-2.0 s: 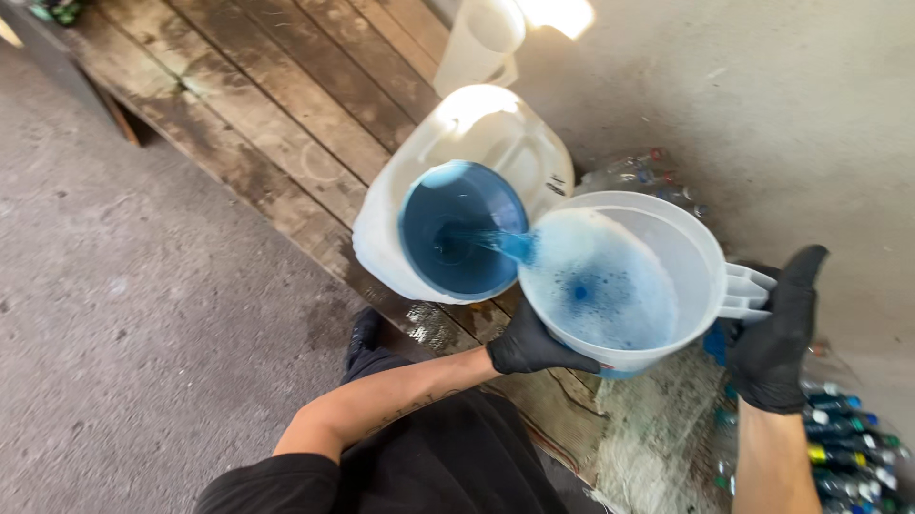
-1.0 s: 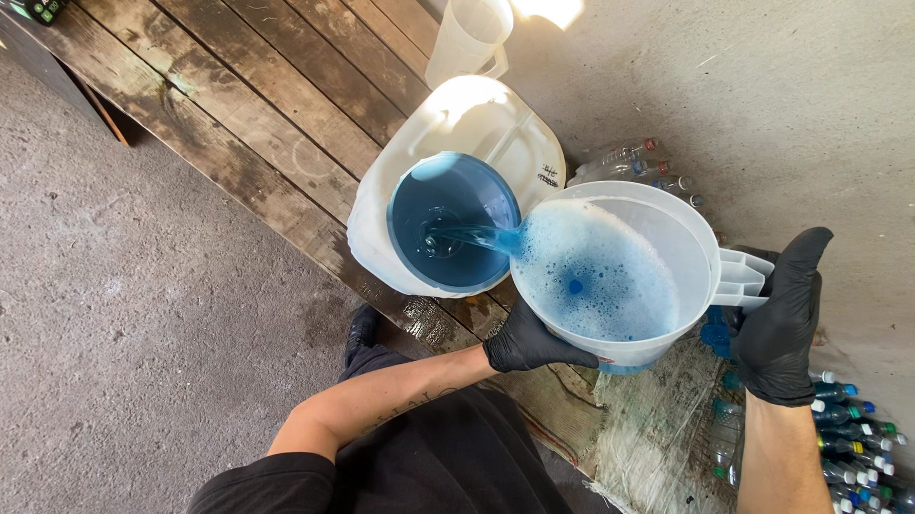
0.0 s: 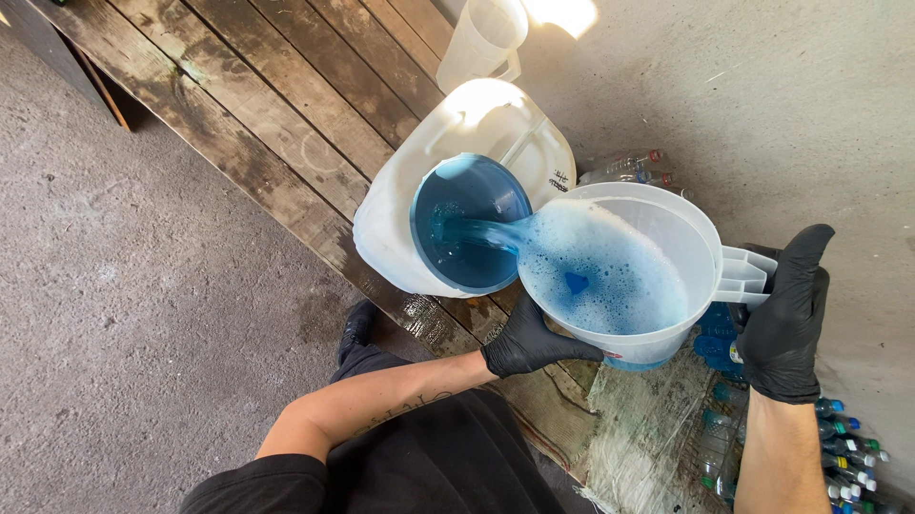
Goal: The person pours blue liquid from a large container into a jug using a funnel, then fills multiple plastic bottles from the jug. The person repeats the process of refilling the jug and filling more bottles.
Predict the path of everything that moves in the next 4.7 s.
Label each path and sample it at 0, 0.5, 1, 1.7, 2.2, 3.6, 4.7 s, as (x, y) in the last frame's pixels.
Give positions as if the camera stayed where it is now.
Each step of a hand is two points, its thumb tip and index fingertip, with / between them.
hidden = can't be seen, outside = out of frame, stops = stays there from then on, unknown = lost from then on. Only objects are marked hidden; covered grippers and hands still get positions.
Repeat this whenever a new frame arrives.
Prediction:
large translucent measuring jug: (623, 274) (628, 269) (626, 265) (626, 260) (624, 256) (624, 246) (627, 237)
left hand: (600, 353)/(576, 271) (589, 366)/(587, 314) (564, 388)/(564, 362) (551, 382)/(552, 361) (534, 385)/(550, 364) (454, 292)/(420, 195) (452, 294)/(419, 195)
right hand: (823, 234)/(737, 251) (827, 228)/(745, 245) (830, 223)/(750, 238) (835, 217)/(773, 233) (834, 212)/(778, 227) (781, 220)/(826, 192) (811, 185)/(768, 191)

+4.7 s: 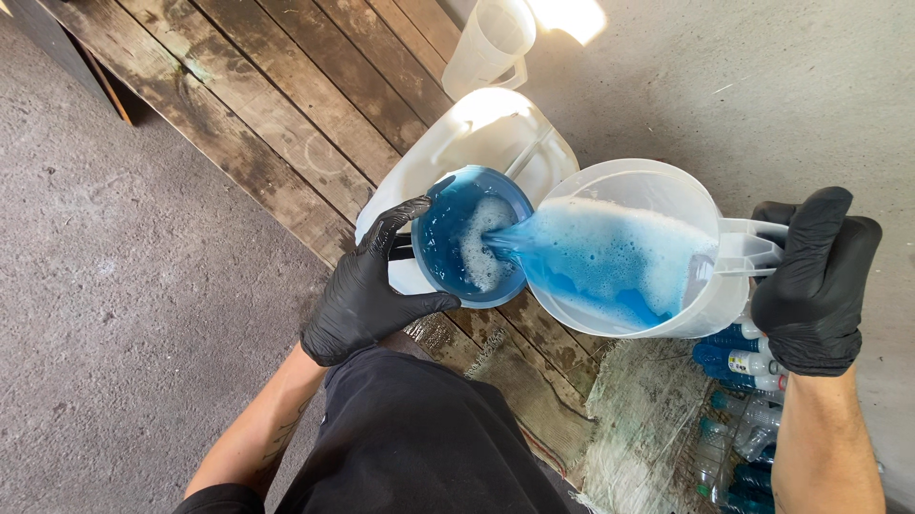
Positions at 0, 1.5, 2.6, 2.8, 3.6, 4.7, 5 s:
large translucent measuring jug: (635, 250) (629, 244) (632, 245) (632, 243) (635, 236) (632, 234) (636, 228)
right hand: (824, 205)/(780, 208) (782, 219)/(818, 194) (799, 181)/(742, 216) (799, 182)/(741, 214) (782, 173)/(750, 237) (740, 209)/(714, 223) (743, 202)/(732, 232)

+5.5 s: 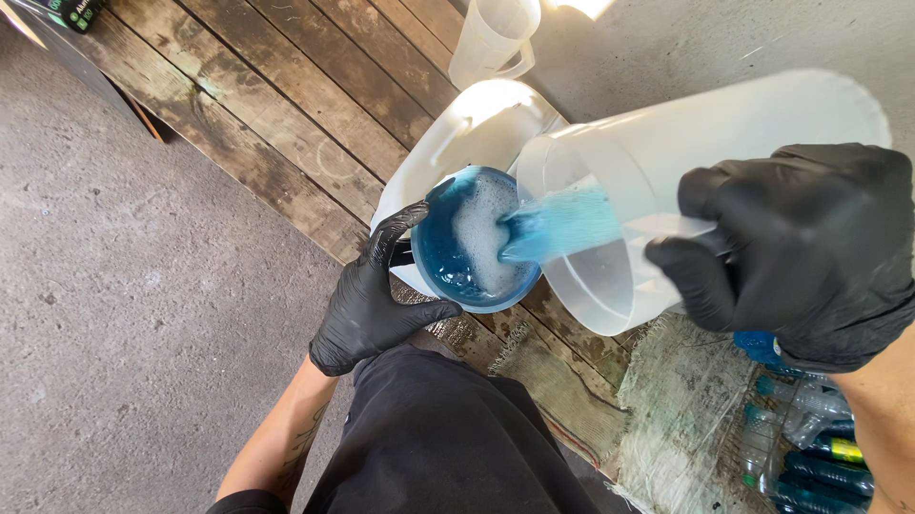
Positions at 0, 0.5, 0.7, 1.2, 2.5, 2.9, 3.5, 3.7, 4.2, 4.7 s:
large translucent measuring jug: (672, 200) (700, 187) (722, 243) (594, 367) (575, 393) (575, 393) (625, 431) (639, 440) (662, 439) (662, 439)
small clear bottle with red neck ring: hidden hidden hidden (804, 365) (804, 365) (804, 365) (804, 365) (804, 365) (798, 377) outside
left hand: (461, 310)/(427, 211) (437, 281)/(413, 205) (406, 257)/(397, 203) (316, 268)/(309, 250) (571, 376)/(557, 356) (620, 361)/(612, 333) (632, 399)/(638, 382) (638, 413)/(638, 393) (829, 410)/(826, 378) (828, 365)/(824, 341)
right hand: (656, 237)/(686, 211) (617, 329)/(671, 248) (791, 299)/(757, 307) (664, 427)/(649, 417) outside outside (761, 426)/(764, 415) (819, 392)/(869, 395) (811, 384)/(848, 387) outside

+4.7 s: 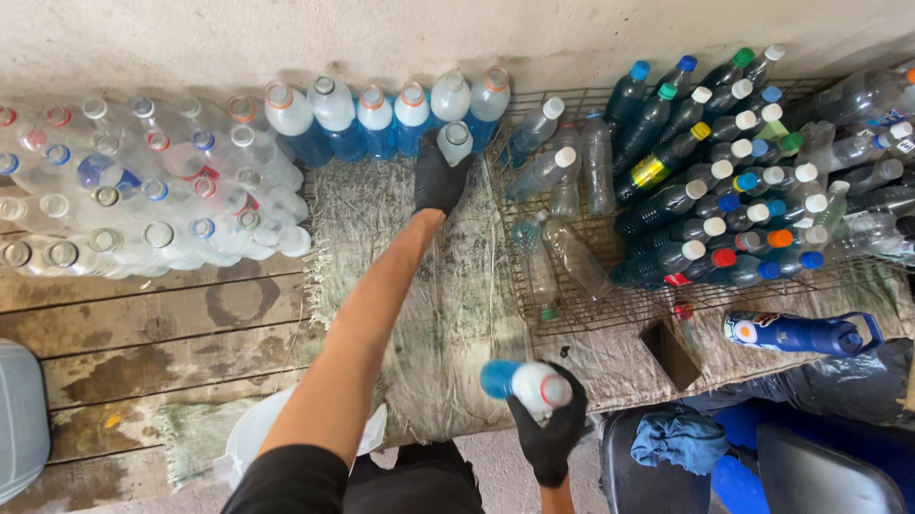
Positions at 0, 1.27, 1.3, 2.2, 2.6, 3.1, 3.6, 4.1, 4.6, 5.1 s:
small clear bottle with red neck ring: (523, 384) (370, 504) (370, 505) outside outside outside outside (412, 488) (291, 357) (280, 278)
small clear bottle with white label: (452, 147) outside outside outside outside outside outside outside (141, 388) (214, 286)
left hand: (470, 152)/(443, 131) outside/(199, 477) outside/(200, 477) outside/(218, 471) outside/(215, 473) outside/(214, 473) (199, 508)/(207, 476) (184, 486)/(224, 466) (140, 406)/(109, 337) (223, 300)/(185, 261)
right hand: (508, 393)/(553, 369) outside/(324, 468) outside/(323, 467) outside/(324, 469) outside/(326, 469) outside/(319, 474) (321, 465)/(329, 457) (402, 434)/(421, 430) (233, 406)/(258, 322) (242, 301)/(251, 259)

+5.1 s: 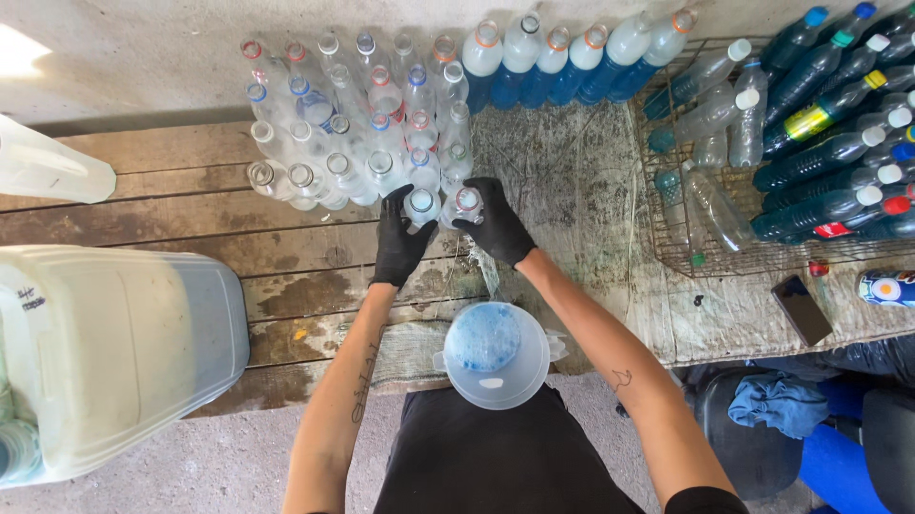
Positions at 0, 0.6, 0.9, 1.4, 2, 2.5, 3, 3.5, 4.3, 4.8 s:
tall clear bottle with black neck ring: (515, 63) (515, 63) (510, 76) (521, 101) (545, 253) (548, 251) (527, 265) (473, 276) (429, 448) (427, 451)
tall clear bottle with orange neck ring: (479, 67) (479, 67) (475, 68) (477, 93) (529, 220) (526, 217) (540, 221) (611, 280) (574, 401) (575, 405)
left hand: (434, 221)/(409, 183) (496, 109)/(483, 61) (485, 78)/(483, 16) (486, 92)/(491, 42) (533, 224)/(556, 189) (527, 260)/(544, 207) (524, 285)/(545, 246) (478, 304)/(463, 245) (481, 410)/(460, 369) (492, 399)/(461, 369)
right hand: (454, 222)/(467, 183) (515, 75)/outside (519, 85)/(531, 28) (519, 113)/(539, 69) (540, 265)/(570, 227) (556, 225)/(554, 176) (547, 237)/(561, 193) (602, 307)/(653, 259) (544, 424)/(566, 356) (541, 426)/(562, 361)

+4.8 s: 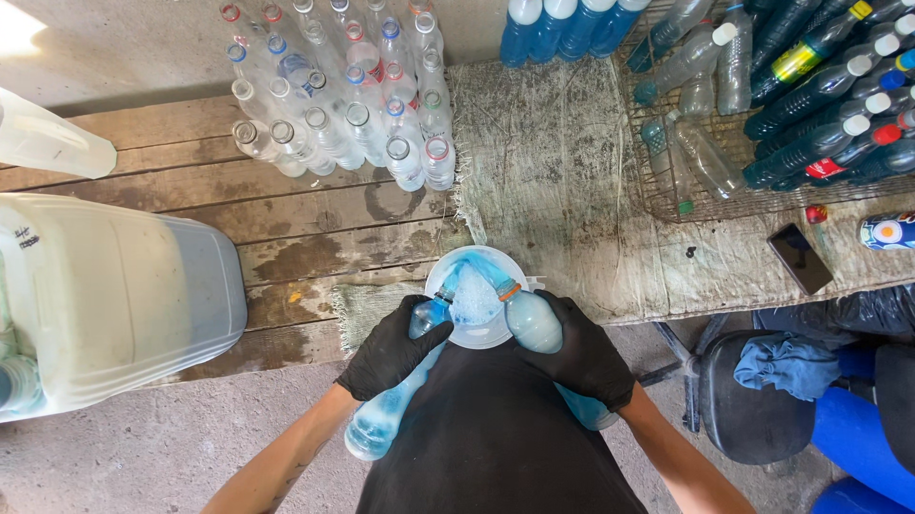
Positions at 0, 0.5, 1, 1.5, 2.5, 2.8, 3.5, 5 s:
tall clear bottle with black neck ring: (400, 376) (400, 372) (400, 370) (400, 371) (396, 379) (394, 378) (396, 376) (377, 407)
tall clear bottle with orange neck ring: (560, 351) (563, 355) (565, 359) (568, 363) (577, 381) (577, 381) (582, 382) (576, 377)
left hand: (461, 322)/(435, 302) (456, 320)/(432, 302) (458, 320)/(432, 302) (459, 322)/(433, 303) (457, 326)/(432, 310) (456, 321)/(431, 309) (460, 315)/(434, 308) (441, 325)/(447, 350)
right hand: (513, 353)/(536, 294) (520, 353)/(542, 296) (518, 354)/(538, 297) (513, 352)/(532, 302) (513, 341)/(512, 317) (508, 343)/(507, 315) (517, 344)/(510, 317) (522, 334)/(516, 318)

